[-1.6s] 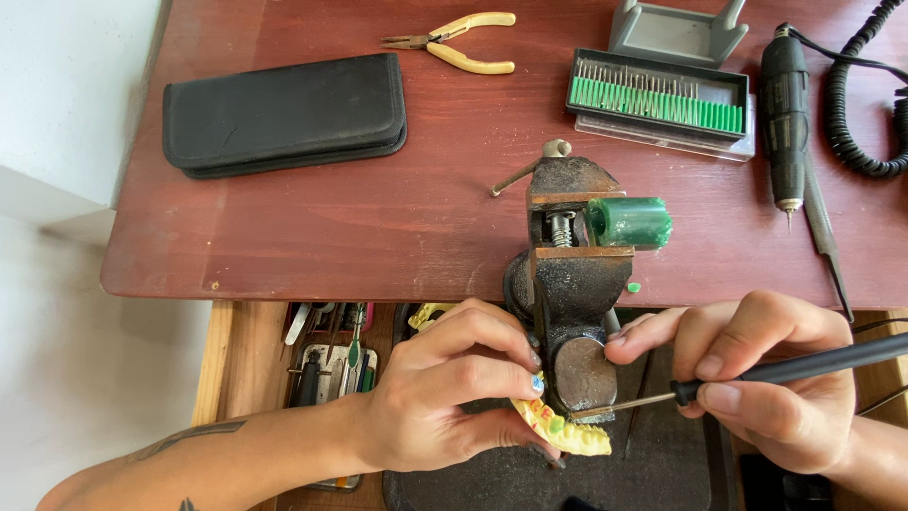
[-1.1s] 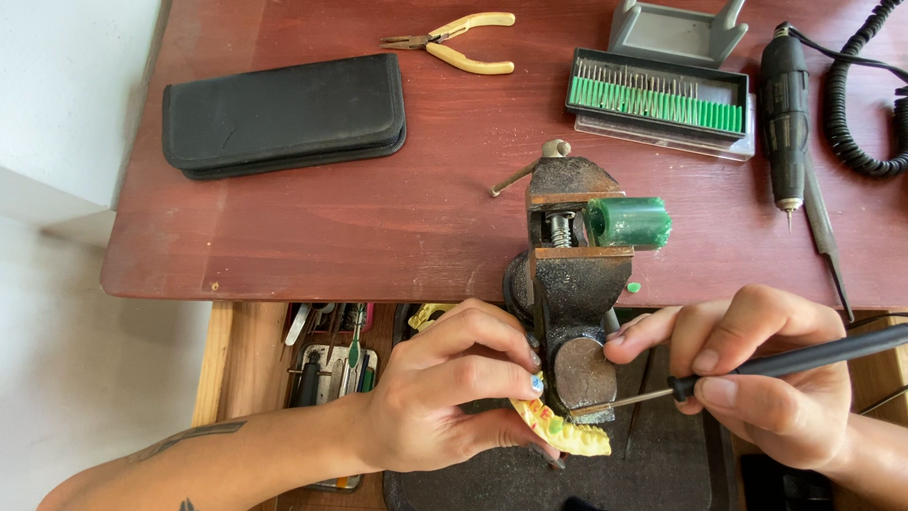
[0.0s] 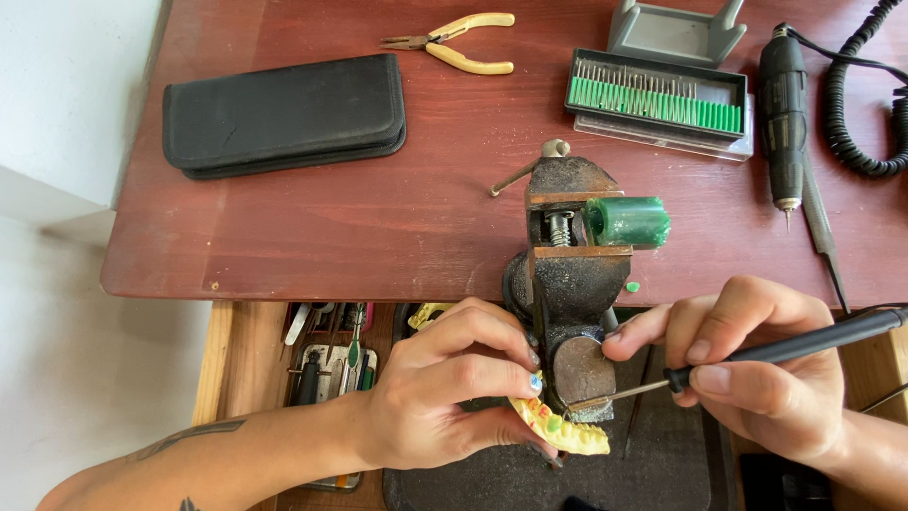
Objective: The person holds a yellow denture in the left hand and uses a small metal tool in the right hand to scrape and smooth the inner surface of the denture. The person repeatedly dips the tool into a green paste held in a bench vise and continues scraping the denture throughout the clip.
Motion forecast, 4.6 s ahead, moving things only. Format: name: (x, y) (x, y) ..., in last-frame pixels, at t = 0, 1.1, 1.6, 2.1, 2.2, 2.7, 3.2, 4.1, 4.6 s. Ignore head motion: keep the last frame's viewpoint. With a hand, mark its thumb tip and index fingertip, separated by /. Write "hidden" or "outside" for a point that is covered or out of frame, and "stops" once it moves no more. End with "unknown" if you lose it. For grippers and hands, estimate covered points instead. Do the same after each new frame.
black-handled metal wax tool: (741, 361) (819, 234) (811, 233) (811, 234) (812, 232) (812, 234) (812, 232) (811, 233) (774, 368)
left hand: (545, 445)/(534, 392) (551, 439)/(547, 379) (550, 439)/(547, 379) (549, 440)/(549, 378) (550, 439)/(547, 379) (550, 439)/(547, 379) (549, 440)/(549, 379) (549, 437)/(549, 381) (545, 454)/(538, 399)
right hand: (704, 378)/(710, 370) (841, 235)/(852, 233) (831, 235)/(838, 233) (828, 237)/(838, 230) (828, 237)/(838, 230) (831, 238)/(837, 233) (827, 240)/(836, 230) (829, 240)/(837, 230) (769, 376)/(761, 357)

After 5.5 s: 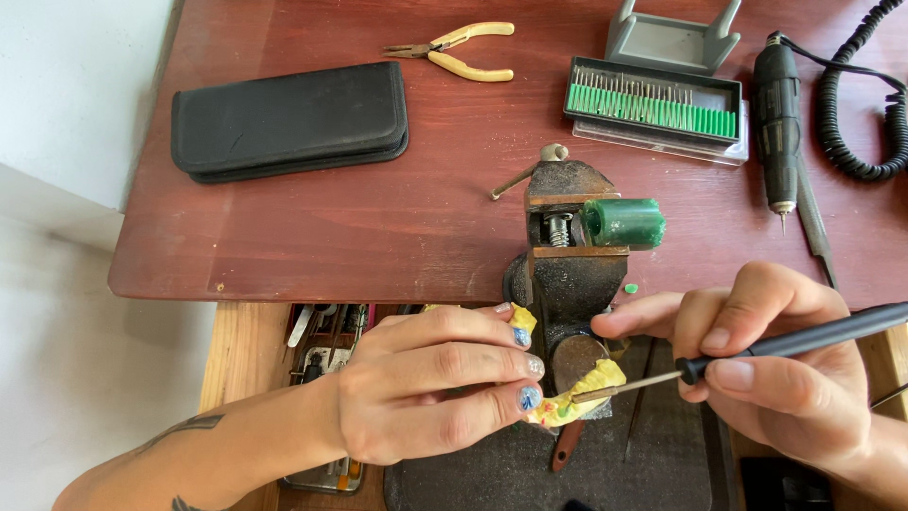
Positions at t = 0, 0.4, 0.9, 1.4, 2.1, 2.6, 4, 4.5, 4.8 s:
black-handled metal wax tool: (741, 356) (737, 358) (738, 360) (739, 356) (736, 356) (740, 351) (808, 236) stops
left hand: (513, 409)/(518, 400) (516, 413)/(512, 404) (516, 411)/(513, 407) (512, 414)/(512, 404) (509, 414)/(510, 404) (513, 417)/(509, 404) (547, 439)/(532, 398) stops
right hand: (722, 374)/(727, 360) (716, 376)/(721, 362) (715, 378)/(721, 364) (718, 376)/(723, 362) (717, 373)/(725, 359) (720, 371)/(722, 357) (814, 243)/(834, 228) (820, 244)/(839, 226) (823, 245)/(840, 228)

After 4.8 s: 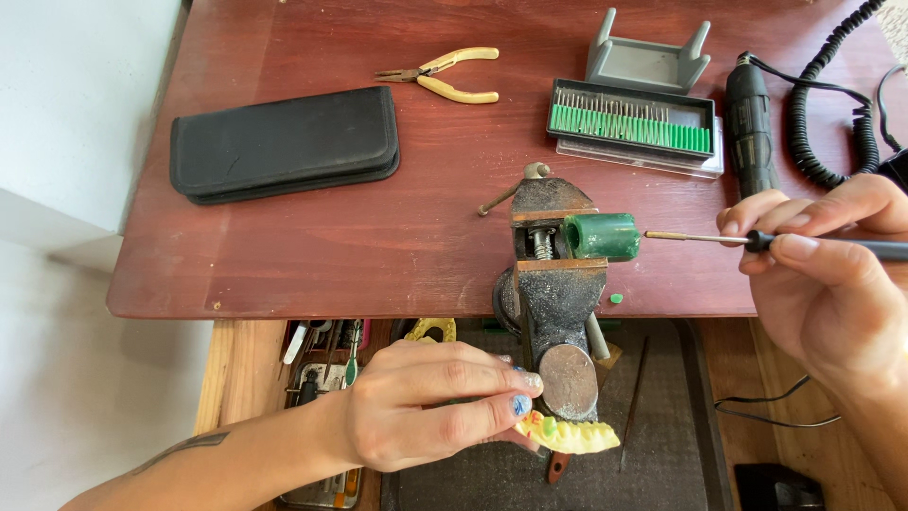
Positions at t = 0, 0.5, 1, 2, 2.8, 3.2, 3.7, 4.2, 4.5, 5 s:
black-handled metal wax tool: (776, 243) (777, 291) (720, 378) (719, 374) (721, 370) (720, 367) (722, 367) (724, 364) (726, 357) (721, 375)
left hand: (533, 443)/(517, 408) (529, 438)/(513, 406) (521, 431)/(512, 405) (521, 430)/(513, 407) (523, 427)/(514, 405) (523, 429)/(514, 403) stops
right hand: (791, 253)/(805, 237) (799, 302)/(805, 278) (698, 388)/(706, 383) (693, 386)/(702, 380) (692, 384)/(700, 375) (697, 384)/(703, 375) (696, 384)/(703, 375) (698, 380)/(705, 370) (698, 377)/(705, 364) (695, 390)/(700, 380)

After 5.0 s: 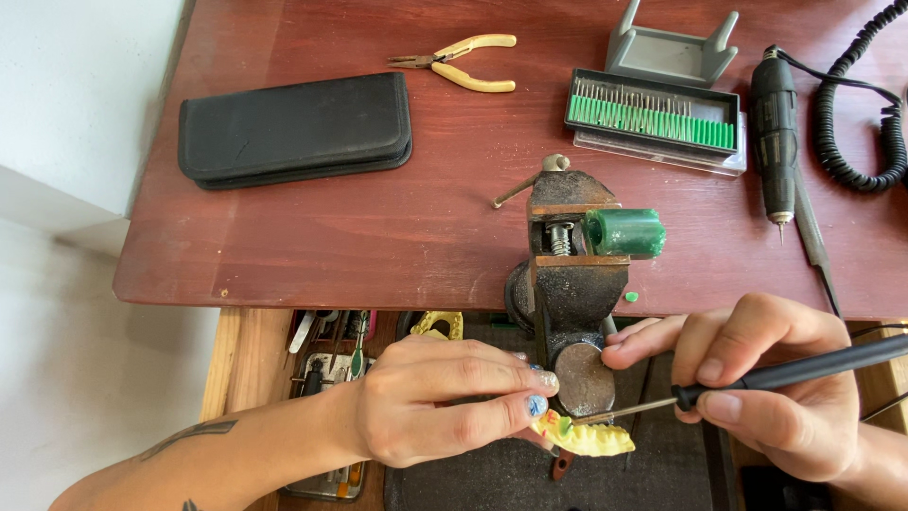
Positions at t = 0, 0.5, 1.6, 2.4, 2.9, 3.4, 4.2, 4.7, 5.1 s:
black-handled metal wax tool: (743, 385) (744, 383) (745, 384) (740, 374) (741, 377) (742, 376) (746, 373) (754, 365) (822, 265)
right hand: (715, 399)/(720, 388) (728, 404)/(727, 389) (722, 402)/(727, 391) (708, 393)/(711, 379) (711, 393)/(716, 380) (715, 393)/(717, 379) (713, 391)/(717, 377) (729, 388)/(733, 371) (854, 287)/(868, 263)

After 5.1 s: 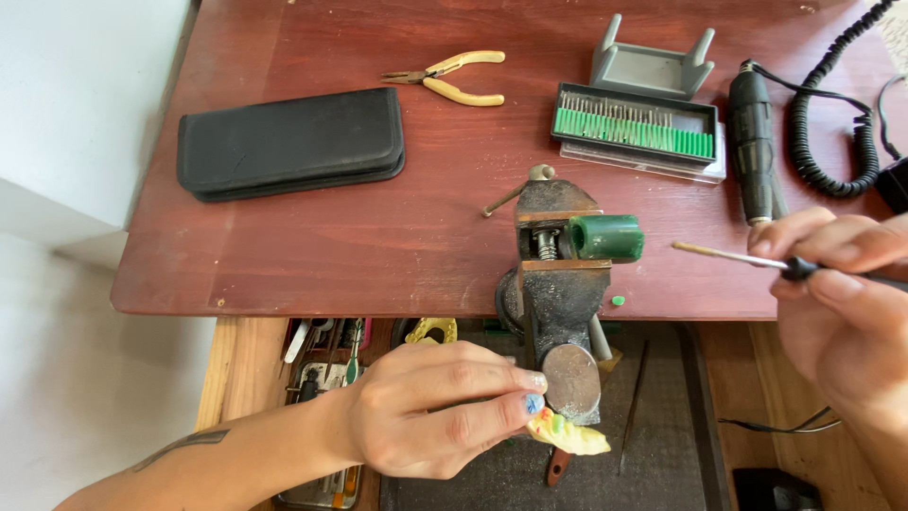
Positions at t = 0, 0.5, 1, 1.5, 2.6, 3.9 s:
black-handled metal wax tool: (797, 268) (781, 255) (777, 255) (775, 255) (773, 255) (778, 274)
left hand: (522, 420)/(529, 404) (507, 419)/(538, 404) (504, 426)/(538, 406) (500, 426)/(537, 406) (509, 420)/(536, 403) (511, 420)/(537, 407)
right hand: (827, 288)/(839, 266) (791, 270)/(810, 250) (790, 267)/(810, 250) (792, 266)/(807, 246) (789, 268)/(808, 247) (795, 302)/(801, 278)

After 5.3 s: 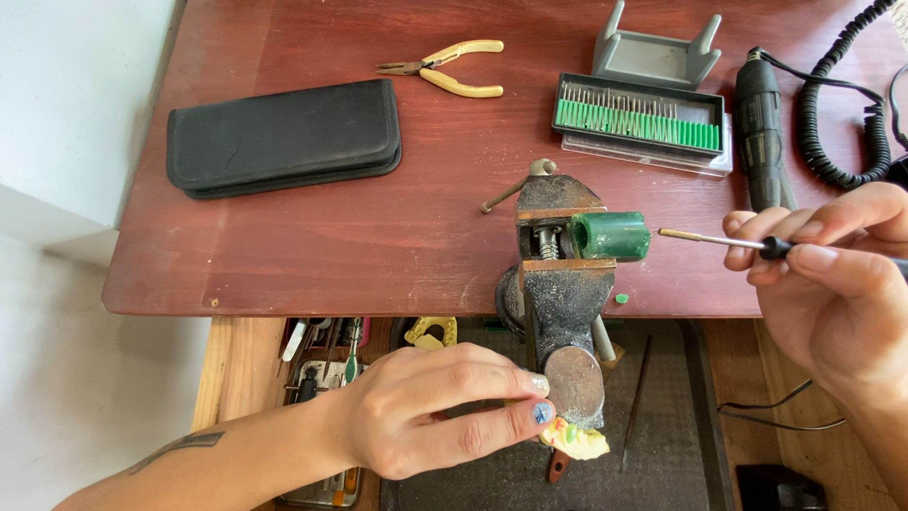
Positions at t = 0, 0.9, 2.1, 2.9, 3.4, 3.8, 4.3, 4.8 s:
black-handled metal wax tool: (786, 250) (783, 255) (741, 394) (727, 419) stops
right hand: (806, 263)/(819, 243) (803, 272)/(820, 246) (744, 410)/(738, 387) (718, 434)/(719, 419) stops

